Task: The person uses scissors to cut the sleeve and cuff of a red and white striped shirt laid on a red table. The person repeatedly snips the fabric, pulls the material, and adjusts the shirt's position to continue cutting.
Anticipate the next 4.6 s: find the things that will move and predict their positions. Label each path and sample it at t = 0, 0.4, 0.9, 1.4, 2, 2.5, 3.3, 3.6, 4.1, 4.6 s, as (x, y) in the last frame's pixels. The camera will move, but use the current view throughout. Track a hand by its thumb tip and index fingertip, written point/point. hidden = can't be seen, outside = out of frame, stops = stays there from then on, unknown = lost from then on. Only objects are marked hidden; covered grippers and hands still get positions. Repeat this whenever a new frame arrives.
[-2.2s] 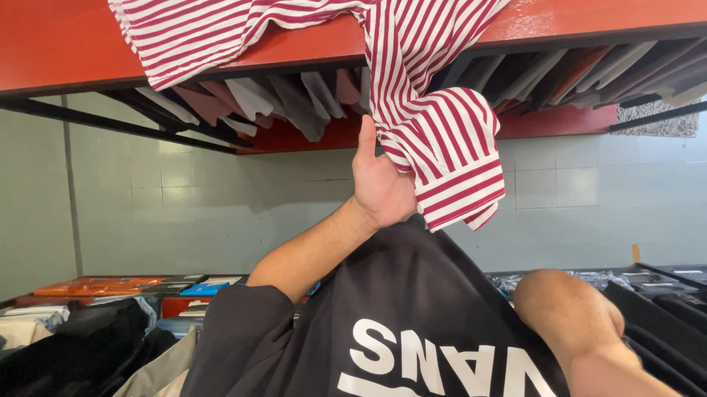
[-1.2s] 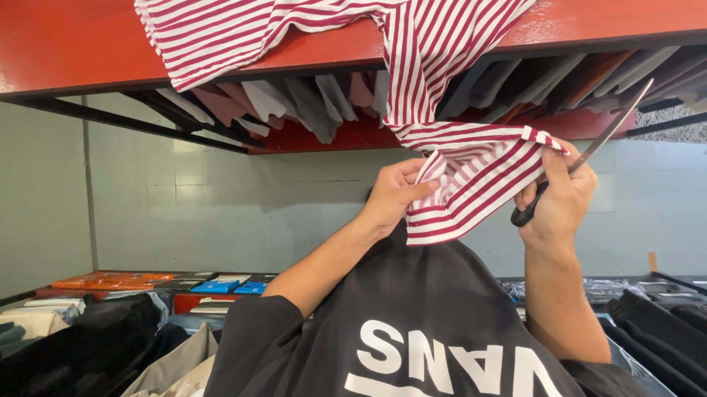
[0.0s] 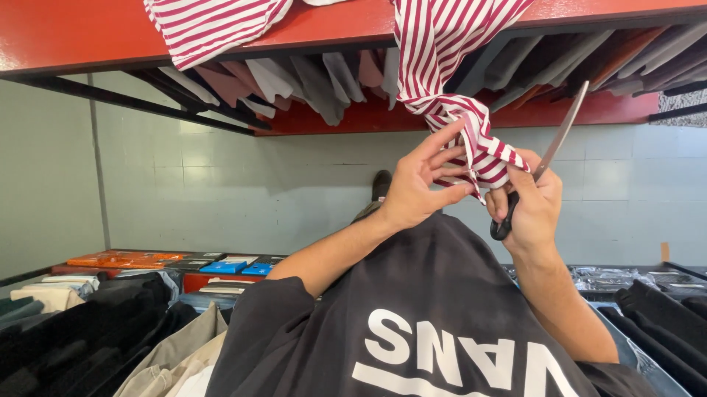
red and white striped shirt: (425, 22) (429, 21) (423, 20) outside outside outside outside outside outside outside
black-handled scissors: (538, 173) (567, 189) (512, 188) (479, 134) (476, 28) outside outside outside outside outside
left hand: (476, 192)/(459, 119) (462, 181)/(451, 126) (449, 176)/(453, 127) (429, 160)/(436, 108) outside outside outside outside outside outside
right hand: (512, 161)/(493, 154) (513, 175)/(525, 165) (468, 182)/(466, 172) (433, 128)/(433, 129) (435, 18)/(436, 25) outside outside outside outside outside

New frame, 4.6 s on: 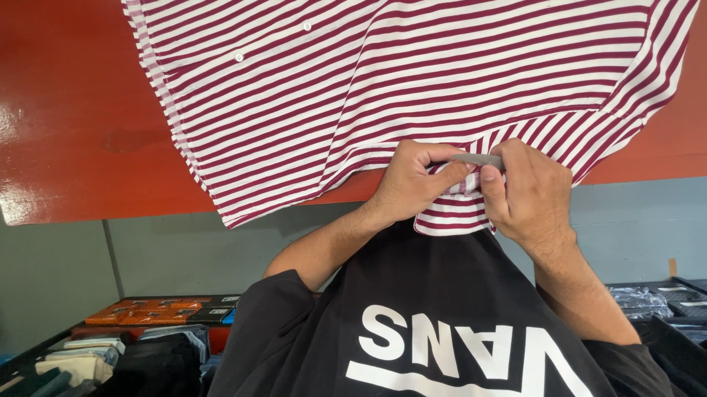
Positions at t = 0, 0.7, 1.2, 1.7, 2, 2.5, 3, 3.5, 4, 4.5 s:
black-handled scissors: (497, 162) (538, 160) (508, 154) (504, 162) (497, 172) (538, 181) (528, 171) (529, 161) (493, 181) (495, 185)
left hand: (470, 164)/(481, 162) (467, 148)/(470, 144) (437, 133)/(432, 127) (434, 130)/(442, 128) (435, 129)/(442, 128) (460, 159)/(452, 147) (477, 185)/(476, 164) (476, 174)/(473, 164) (462, 175)/(479, 165) (478, 194)/(473, 175)
right hand: (488, 163)/(495, 163) (539, 157)/(523, 181) (504, 163)/(494, 134) (504, 180)/(507, 146) (500, 189)/(496, 160) (511, 176)/(501, 170) (483, 168)/(486, 168) (518, 176)/(502, 161) (495, 188)/(496, 178) (501, 179)/(504, 176)

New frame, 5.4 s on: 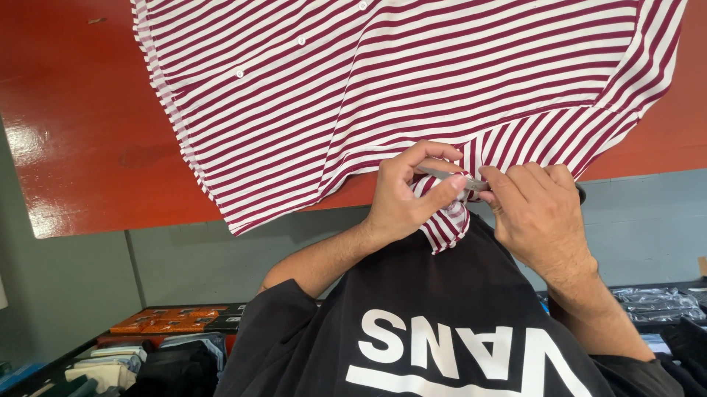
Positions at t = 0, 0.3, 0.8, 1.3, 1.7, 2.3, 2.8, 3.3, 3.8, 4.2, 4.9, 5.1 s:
red and white striped shirt: (400, 90) (400, 91) (399, 90) (395, 93) (399, 89) (398, 89) (395, 83) (395, 82) (393, 84) (392, 78) (432, 42) (443, 23)
black-handled scissors: (482, 185) (482, 183) (486, 190) (619, 130) (515, 187) (574, 176) outside outside outside stops
left hand: (460, 181)/(459, 159) (470, 182)/(452, 163) (467, 196)/(426, 171) (456, 191)/(416, 172) (466, 184)/(437, 145) (412, 178)/(432, 165) (351, 132)/(369, 126) (389, 195)/(393, 196) (433, 208)/(439, 206) (377, 173)/(392, 174) (524, 47)/(523, 24) (548, 14)/outside
right hand: (484, 181)/(486, 171) (486, 178)/(488, 169) (497, 175)/(499, 183) (610, 144)/(604, 130) (468, 190)/(475, 183) (509, 171)/(511, 170) (697, 112)/(704, 83) outside (445, 251)/(436, 211) (464, 229)/(461, 236) (582, 112)/(589, 87) (590, 89)/(599, 52)

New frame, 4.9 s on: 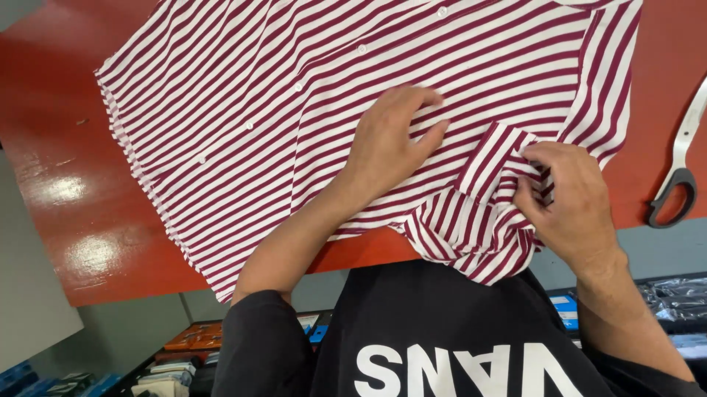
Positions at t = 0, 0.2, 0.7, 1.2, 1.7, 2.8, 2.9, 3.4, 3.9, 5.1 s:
red and white striped shirt: (359, 127) (367, 108) (348, 90) (353, 83) (353, 81) (355, 82) (355, 82) (355, 83) (354, 85) (355, 76)
left hand: (447, 128)/(442, 107) (477, 80)/(460, 43) (454, 65)/(446, 44) (448, 41)/(446, 51) (448, 34)/(450, 49) (453, 40)/(452, 49) stops
right hand: (525, 179)/(528, 155) (527, 158)/(534, 118) (471, 65)/(476, 50) (458, 65)/(465, 56) (469, 63)/(477, 58) (469, 60)/(474, 58) (471, 59)/(475, 59) (475, 59)/(481, 57) (476, 61)/(483, 58) (478, 49)/(484, 51)

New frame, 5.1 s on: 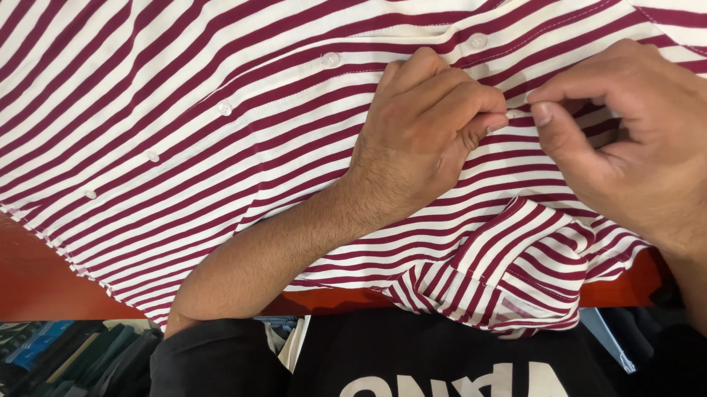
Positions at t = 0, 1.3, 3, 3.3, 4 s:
red and white striped shirt: (326, 141) (289, 221) (288, 348) (295, 321) (286, 327)
left hand: (506, 114)/(494, 115) (197, 163)/(119, 100) (132, 353)/(123, 353) (110, 352)/(99, 350) (106, 359)/(111, 350)
right hand: (531, 99)/(538, 101) outside unknown

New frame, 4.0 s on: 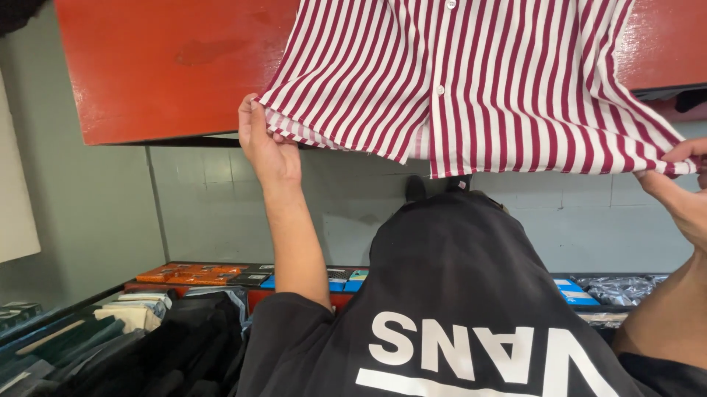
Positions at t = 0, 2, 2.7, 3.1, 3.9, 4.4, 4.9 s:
red and white striped shirt: (453, 77) (456, 61) (450, 65) (461, 56) (465, 47) stops
black-handled scissors: hidden (676, 154) (510, 196) (532, 182) (530, 182) (531, 175) (531, 121)
left hand: (255, 103)/(260, 101) (413, 170)/(419, 173) (443, 150)/(447, 156) (495, 128)/(499, 130) (504, 117)/(509, 112) (505, 112)/(506, 114) (488, 115)/(506, 124)
right hand: (637, 170)/(663, 162) (642, 131)/(624, 148) (512, 196)/(510, 192) (539, 195)/(531, 194) (546, 195)/(534, 203) (544, 184)/(532, 190) (545, 136)/(531, 143)

